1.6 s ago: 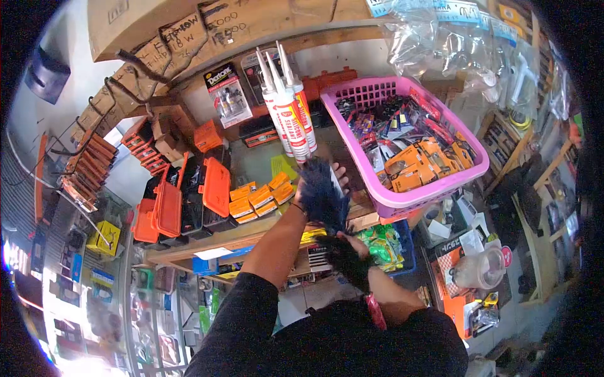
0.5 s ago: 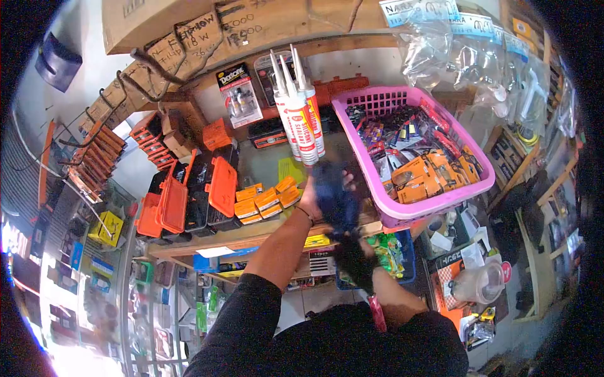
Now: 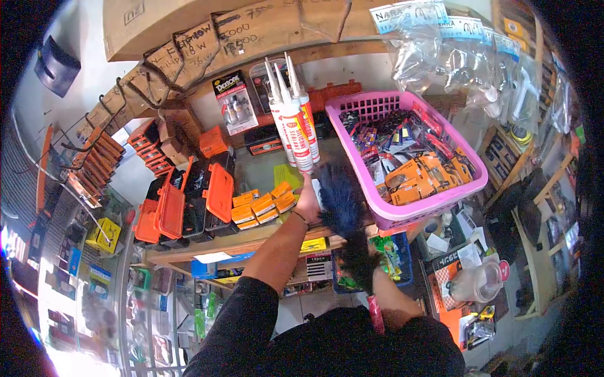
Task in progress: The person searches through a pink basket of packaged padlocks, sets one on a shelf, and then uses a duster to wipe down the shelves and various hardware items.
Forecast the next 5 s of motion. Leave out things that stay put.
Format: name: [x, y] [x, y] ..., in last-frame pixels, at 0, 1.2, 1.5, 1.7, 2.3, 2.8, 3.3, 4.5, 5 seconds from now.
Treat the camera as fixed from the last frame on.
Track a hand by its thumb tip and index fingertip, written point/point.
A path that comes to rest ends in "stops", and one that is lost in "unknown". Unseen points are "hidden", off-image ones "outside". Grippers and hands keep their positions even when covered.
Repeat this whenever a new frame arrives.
black feather duster with pink handle: [351, 236] [350, 235] [344, 241] [360, 232] [359, 239] [349, 195] [341, 195] [337, 188] [337, 188]
padlock in orange card pack: [317, 193] hidden hidden [323, 200] [310, 191] [283, 303] [263, 319] [79, 248] [58, 209]
left hand: [311, 171]/[340, 173] [311, 171]/[339, 173] [316, 173]/[340, 177] [321, 171]/[342, 176] [316, 178]/[334, 180] [274, 285]/[293, 290] [264, 311]/[271, 308] [93, 239]/[69, 229] [72, 198]/[53, 191]
right hand: [339, 240]/[333, 250] [347, 236]/[338, 244] [346, 241]/[337, 249] [351, 236]/[336, 240] [382, 296]/[373, 296] [353, 223]/[348, 231] [331, 241]/[348, 238] [97, 267]/[79, 247] [73, 233]/[59, 207]

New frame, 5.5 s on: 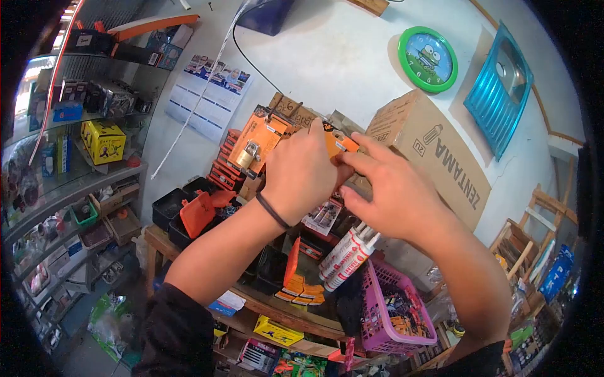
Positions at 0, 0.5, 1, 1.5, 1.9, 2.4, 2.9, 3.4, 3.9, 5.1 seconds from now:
black feather duster with pink handle: [350, 309] [350, 309] [350, 309] [350, 309] [350, 309] [350, 309] [350, 309] [350, 309] [350, 309] [348, 351]
padlock in orange card pack: [336, 148] [320, 167] [316, 155] [314, 151] [307, 158] stops
padlock in orange card pack: hidden hidden hidden hidden hidden hidden [402, 321] [412, 303] [311, 364] [323, 317]
left hand: [342, 164]/[316, 128] [324, 180]/[299, 140] [327, 162]/[300, 132] [321, 163]/[299, 132] [319, 214]/[312, 188] [407, 313]/[406, 305] [396, 329]/[392, 325] [414, 295]/[410, 293] [309, 347]/[308, 352] [320, 295]/[334, 308]
right hand: [353, 190]/[355, 164] [334, 201]/[336, 176] [315, 242]/[314, 216] [311, 366]/[304, 359] [369, 355]/[367, 349] [419, 314]/[421, 315] [408, 323]/[410, 323] [414, 318]/[415, 319] [422, 336]/[422, 338] outside

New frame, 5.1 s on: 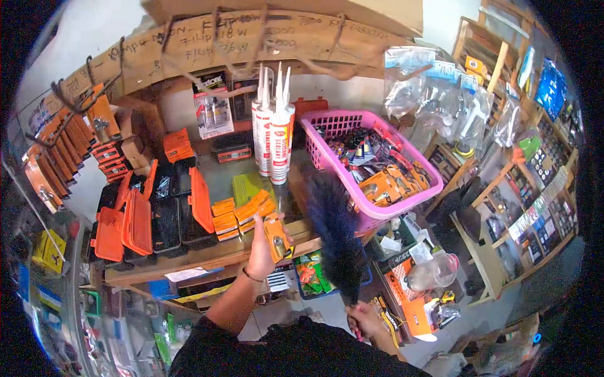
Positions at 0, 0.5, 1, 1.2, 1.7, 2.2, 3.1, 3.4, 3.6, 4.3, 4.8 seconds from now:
black feather duster with pink handle: [340, 247] [322, 238] [316, 235] [309, 238] [315, 234] [320, 228] [307, 237] [311, 237] [318, 234] [317, 239] [309, 242]
padlock in orange card pack: [277, 238] hidden hidden hidden hidden [290, 199] hidden hidden hidden [292, 196] hidden
left hand: [254, 216]/[284, 217] [279, 172]/[308, 171] [277, 177]/[304, 176] [277, 179]/[306, 177] [276, 175]/[310, 176] [275, 174]/[301, 177] [272, 175]/[295, 172] [277, 176]/[297, 176] [271, 177]/[295, 177] [281, 176]/[306, 182] [276, 178]/[307, 176]
right hand: [346, 309]/[350, 314] [344, 283]/[348, 293] [350, 268]/[356, 276] [345, 269]/[350, 278] [344, 269]/[350, 278] [344, 266]/[350, 275] [338, 270]/[338, 279] [345, 265]/[341, 275] [346, 268]/[341, 279] [346, 269]/[343, 280] [341, 272]/[342, 281]

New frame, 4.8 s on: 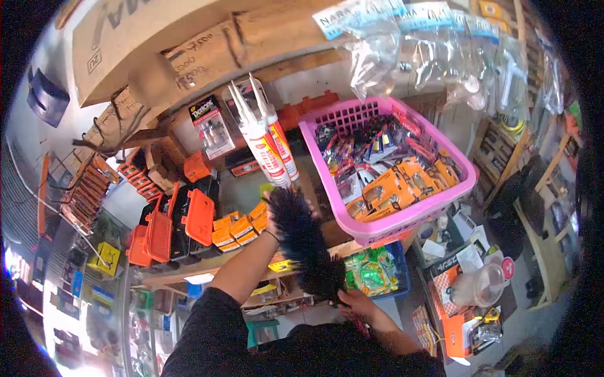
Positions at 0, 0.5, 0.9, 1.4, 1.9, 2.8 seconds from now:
black feather duster with pink handle: [311, 254] [313, 243] [309, 249] [317, 239] [322, 243] [315, 253]
left hand: [266, 191]/[302, 184] [267, 192]/[303, 190] [275, 192]/[305, 190] [266, 188]/[298, 185] [265, 189]/[297, 188] [258, 190]/[289, 192]

